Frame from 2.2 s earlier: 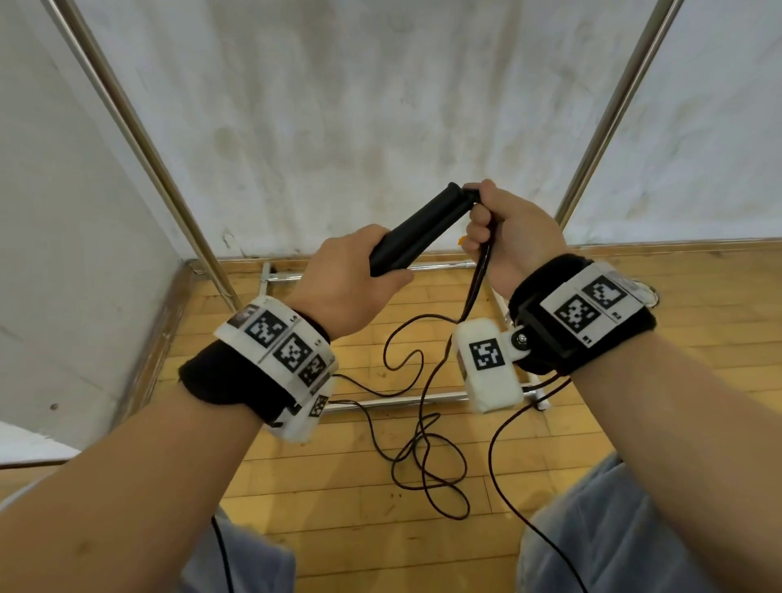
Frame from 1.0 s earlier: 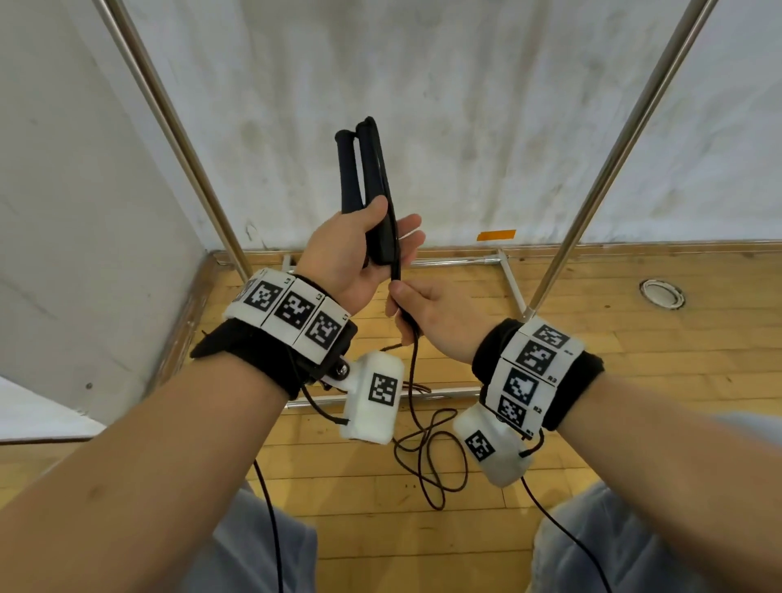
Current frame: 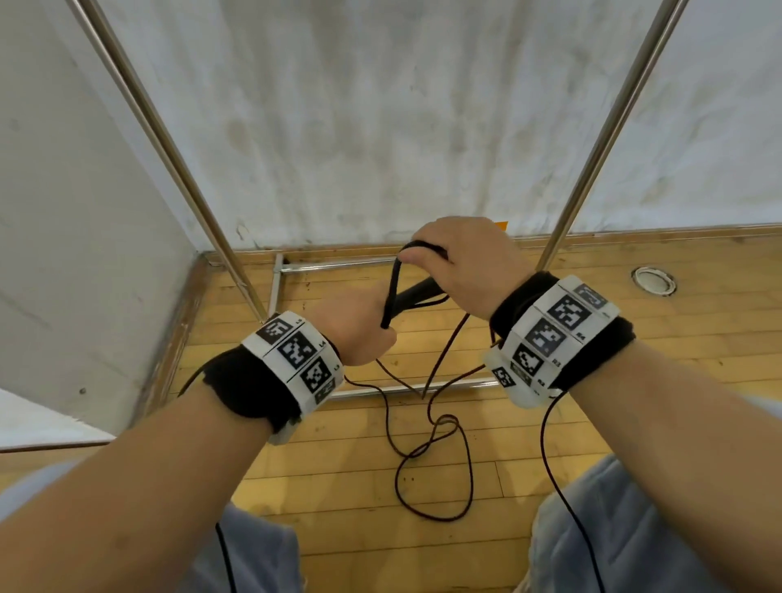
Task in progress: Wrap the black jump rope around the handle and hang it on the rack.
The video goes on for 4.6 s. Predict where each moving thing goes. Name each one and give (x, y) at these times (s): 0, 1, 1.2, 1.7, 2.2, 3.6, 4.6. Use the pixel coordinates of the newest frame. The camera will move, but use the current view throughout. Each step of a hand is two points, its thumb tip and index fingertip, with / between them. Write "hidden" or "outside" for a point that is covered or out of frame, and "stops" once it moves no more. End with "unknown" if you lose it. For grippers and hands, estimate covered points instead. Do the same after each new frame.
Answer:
black jump rope: (401, 302) (368, 233) (367, 245) (373, 260) (400, 303) (349, 213) (362, 279)
left hand: (393, 325)/(393, 302) (375, 269)/(365, 240) (375, 277)/(359, 247) (363, 281)/(355, 262) (385, 316)/(388, 302) (359, 239)/(351, 217) (354, 290)/(344, 275)
right hand: (398, 242)/(408, 256) (389, 265)/(396, 302) (387, 277)/(389, 312) (364, 294)/(394, 327) (414, 234)/(438, 257) (392, 272)/(393, 266) (390, 288)/(417, 314)

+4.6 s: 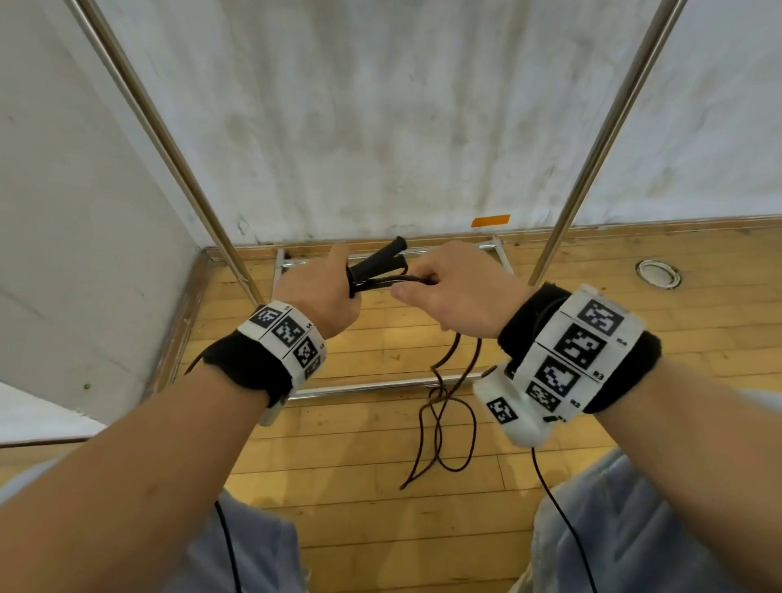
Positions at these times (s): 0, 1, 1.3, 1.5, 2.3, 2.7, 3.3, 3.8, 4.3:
black jump rope: (362, 273) (386, 239) (364, 212) (364, 209) (344, 241) (383, 284) (410, 298) (406, 265) (379, 218)
left hand: (354, 284)/(343, 269) (407, 258)/(378, 230) (384, 225)/(372, 199) (379, 219)/(362, 205) (345, 252)/(340, 228) (375, 288)/(385, 273) (415, 309)/(406, 305) (425, 284)/(418, 270) (385, 216)/(377, 194)
right hand: (389, 281)/(417, 308) (404, 251)/(417, 288) (399, 235)/(419, 288) (396, 251)/(394, 243) (383, 250)/(408, 291) (394, 260)/(397, 292) (421, 220)/(439, 246) (421, 235)/(421, 258) (401, 256)/(406, 278)

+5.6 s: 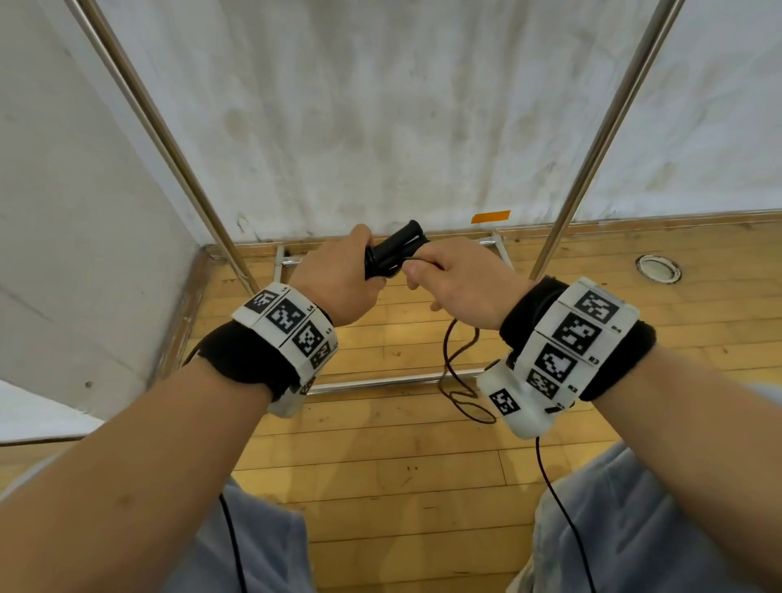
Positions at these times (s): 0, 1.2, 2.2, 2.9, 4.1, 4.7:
black jump rope: (378, 259) (403, 247) (377, 220) (379, 271) (380, 220) (379, 226)
left hand: (379, 272)/(371, 251) (440, 258)/(417, 243) (404, 213)/(399, 207) (387, 284)/(371, 268) (399, 207)/(392, 206) (403, 210)/(391, 215)
right hand: (401, 260)/(407, 290) (433, 237)/(436, 251) (406, 243)/(405, 272) (403, 256)/(414, 289) (412, 240)/(397, 248) (408, 258)/(395, 276)

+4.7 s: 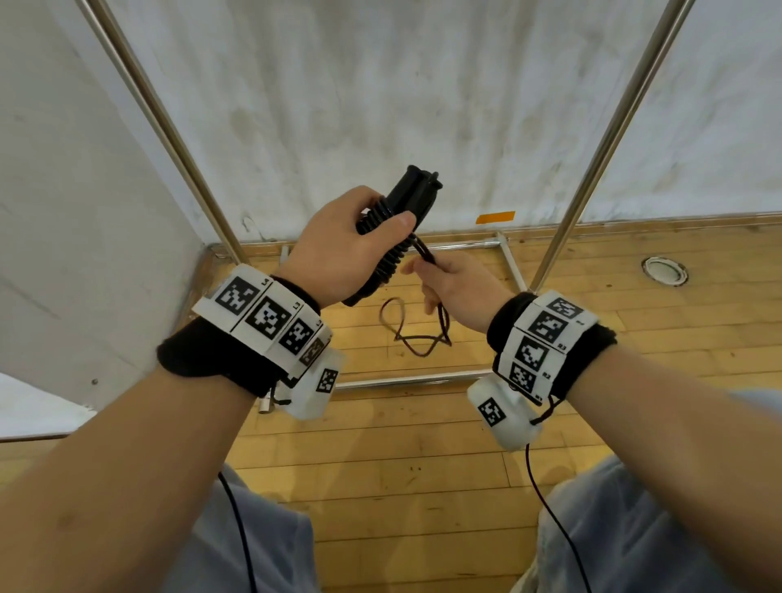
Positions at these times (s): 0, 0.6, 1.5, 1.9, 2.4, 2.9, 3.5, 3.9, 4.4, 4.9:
black jump rope: (385, 226) (367, 233) (428, 308) (437, 310) (388, 224) (397, 230) (373, 249) (375, 251) (406, 286) (418, 264)
left hand: (410, 210)/(398, 215) (389, 240)/(366, 225) (438, 322)/(429, 302) (473, 325)/(452, 311) (411, 225)/(394, 210) (422, 231)/(412, 213) (395, 255)/(380, 229) (395, 260)/(375, 243) (424, 307)/(425, 284) (454, 281)/(444, 255)
right hand: (414, 258)/(401, 277) (408, 256)/(418, 297) (429, 231)/(449, 269) (445, 219)/(470, 266) (424, 224)/(417, 264) (411, 266)/(400, 286) (408, 273)/(419, 296) (418, 276)/(440, 289) (420, 251)/(433, 268) (432, 217)/(439, 242)

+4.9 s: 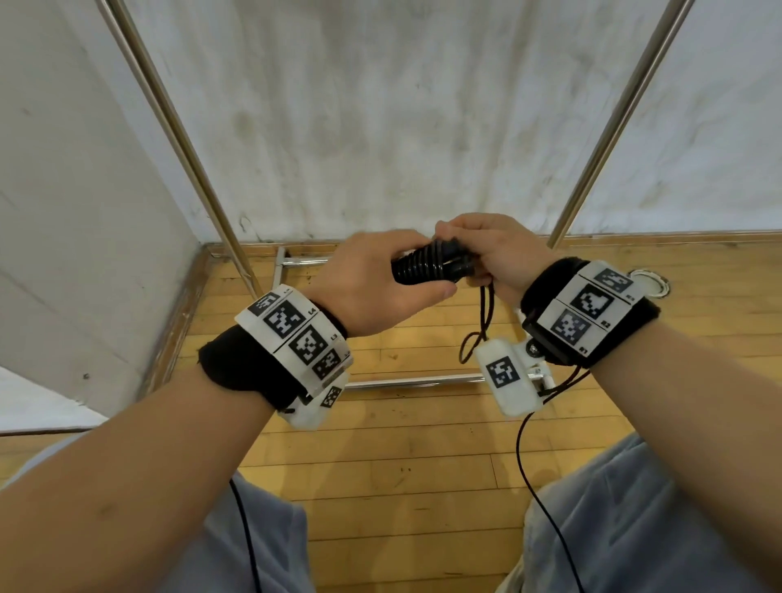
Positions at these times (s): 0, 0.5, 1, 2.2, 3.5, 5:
black jump rope: (418, 265) (390, 224) (371, 237) (414, 295) (412, 257) (399, 262)
left hand: (452, 282)/(442, 258) (422, 225)/(401, 211) (393, 242)/(373, 220) (434, 315)/(433, 291) (429, 259)/(422, 225) (428, 266)/(403, 230)
right hand: (432, 222)/(438, 245) (435, 230)/(429, 265) (413, 263)/(427, 290) (417, 258)/(432, 279) (435, 259)/(433, 279) (439, 252)/(420, 259)

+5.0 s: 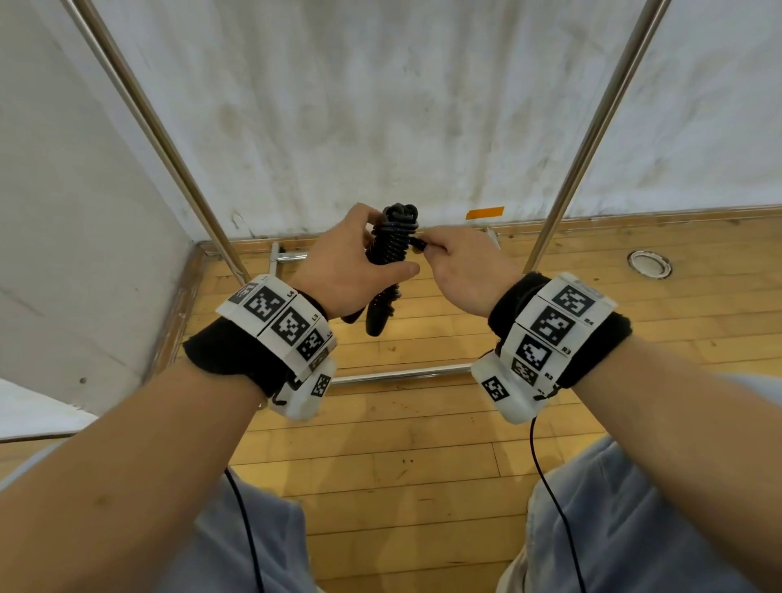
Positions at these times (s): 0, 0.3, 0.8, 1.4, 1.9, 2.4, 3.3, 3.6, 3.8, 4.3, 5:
black jump rope: (387, 253) (387, 242) (380, 244) (380, 243) (395, 243) (378, 234) (387, 240) (384, 242) (390, 251) (382, 254) (380, 255)
left hand: (416, 256)/(389, 220) (427, 247)/(409, 217) (411, 221)/(382, 223) (408, 238)/(383, 234) (408, 242)/(392, 214) (399, 216)/(379, 213) (391, 236)/(399, 218) (402, 255)/(404, 221) (423, 259)/(409, 236) (420, 238)/(411, 235) (393, 227)/(399, 219)
right hand: (428, 241)/(410, 249) (423, 231)/(406, 231) (414, 232)/(412, 253) (422, 233)/(409, 236) (423, 238)/(425, 254) (424, 221)/(422, 216) (395, 248)/(397, 258) (397, 244)/(402, 269) (398, 241)/(412, 278) (418, 235)/(416, 224) (397, 249)/(408, 226)

